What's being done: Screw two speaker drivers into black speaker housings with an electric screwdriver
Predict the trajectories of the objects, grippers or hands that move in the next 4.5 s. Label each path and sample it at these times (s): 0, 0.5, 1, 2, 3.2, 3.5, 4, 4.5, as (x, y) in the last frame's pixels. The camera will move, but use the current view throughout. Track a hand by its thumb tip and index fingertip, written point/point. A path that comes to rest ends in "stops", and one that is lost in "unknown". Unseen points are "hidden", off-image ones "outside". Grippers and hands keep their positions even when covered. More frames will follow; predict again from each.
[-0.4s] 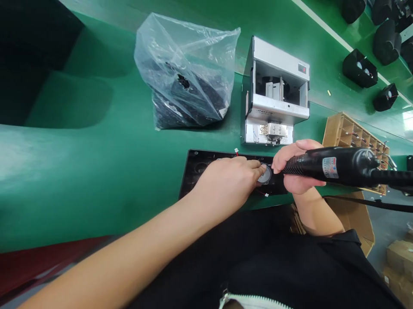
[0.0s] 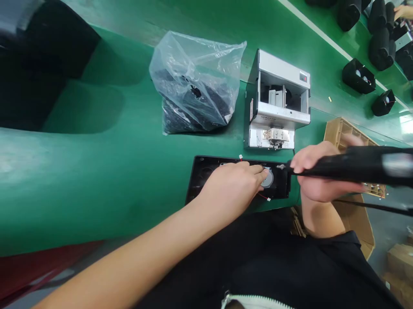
black electric screwdriver: (358, 166) (351, 123) (352, 149) (353, 192) (334, 200) (340, 195) (337, 181) (352, 191)
right hand: (368, 193)/(344, 139) (356, 147)/(332, 93) unknown

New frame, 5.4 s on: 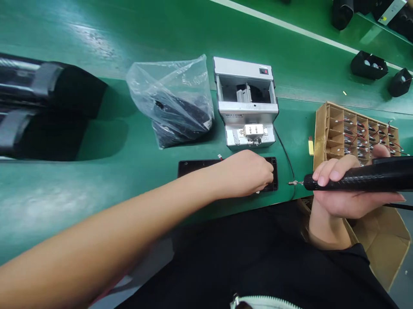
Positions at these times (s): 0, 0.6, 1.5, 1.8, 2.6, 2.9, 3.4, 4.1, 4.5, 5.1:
black electric screwdriver: (371, 176) (349, 194) (328, 184) (324, 182) (302, 174) (302, 177) (295, 212) (272, 117) (279, 101) (272, 98)
left hand: (259, 179)/(257, 189) (244, 198)/(244, 195) (248, 188)/(254, 172) (245, 183)/(252, 176) (251, 182)/(254, 178) (251, 183)/(254, 178) (253, 182)/(257, 177) (256, 197)/(253, 193) (253, 194)/(252, 195) (252, 193)/(252, 194)
right hand: outside/(378, 149) outside/(404, 159) unknown

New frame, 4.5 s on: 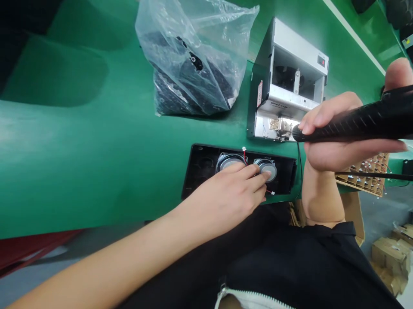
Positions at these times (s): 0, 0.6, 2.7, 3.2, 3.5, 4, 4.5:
black electric screwdriver: (368, 120) (383, 122) hidden (323, 156) (321, 150) (391, 161) (372, 109)
left hand: (267, 192)/(262, 192) (265, 191)/(262, 190) (264, 195)/(267, 191) (264, 191)/(268, 187) (263, 189)/(262, 192) (266, 191)/(283, 183) (241, 188)/(245, 189)
right hand: (400, 159)/(412, 68) (412, 156)/(394, 77) unknown

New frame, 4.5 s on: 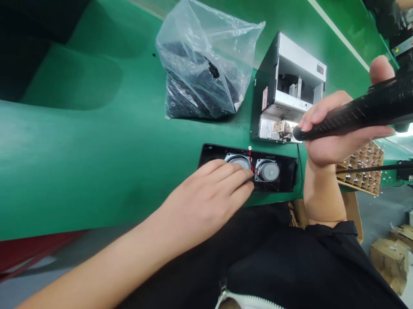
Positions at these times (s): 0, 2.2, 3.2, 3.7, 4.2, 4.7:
black electric screwdriver: (365, 112) (315, 235) (320, 235) (363, 183) (362, 112) (370, 136)
left hand: (247, 186)/(250, 188) (241, 191)/(245, 199) (240, 190)/(243, 199) (232, 176)/(242, 169) (232, 174)/(239, 165) (232, 174)/(241, 163)
right hand: (368, 139)/(353, 45) (278, 209)/(272, 215) (270, 216)/(271, 228) outside (377, 124)/(345, 51) outside/(386, 85)

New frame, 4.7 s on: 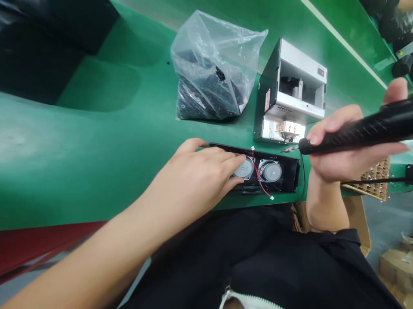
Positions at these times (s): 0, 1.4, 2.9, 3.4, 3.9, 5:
black electric screwdriver: (368, 130) (341, 123) (318, 147) (300, 149) hidden (382, 93)
black speaker housing with two drivers: (250, 169) (244, 172) (248, 169) (250, 167) (250, 167) (261, 169)
left hand: (236, 173)/(244, 163) (231, 175)/(235, 171) (236, 174)/(238, 173) (238, 170)/(236, 170) (239, 170)/(235, 169) (240, 176)/(249, 171)
right hand: outside/(380, 80) (368, 128)/(319, 100) (317, 171)/(270, 114) (298, 184)/(257, 130) unknown

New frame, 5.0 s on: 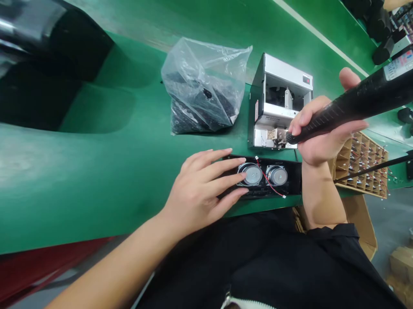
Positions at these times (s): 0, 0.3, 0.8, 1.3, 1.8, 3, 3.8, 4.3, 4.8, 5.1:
black electric screwdriver: (358, 101) (358, 103) (336, 203) (317, 196) (314, 196) (320, 204) (337, 114) (343, 112) (318, 165) (309, 154)
black speaker housing with two drivers: (257, 177) (260, 176) (262, 174) (263, 174) (262, 174) (262, 176) (268, 178) stops
left hand: (237, 185)/(245, 179) (244, 194)/(250, 185) (242, 193)/(250, 186) (246, 195)/(252, 188) (247, 194)/(253, 184) (246, 195)/(254, 186) (257, 198)/(244, 152) (257, 199)/(245, 153) (258, 199)/(247, 152) (260, 202)/(247, 153)
right hand: (369, 114)/(343, 74) (363, 115)/(346, 71) (358, 247)/(331, 174) (333, 229)/(312, 168) (329, 229)/(307, 170) (257, 213)/(260, 165) (371, 119)/(345, 76) (359, 123)/(348, 71) (389, 198)/(314, 138) (329, 185)/(296, 119)

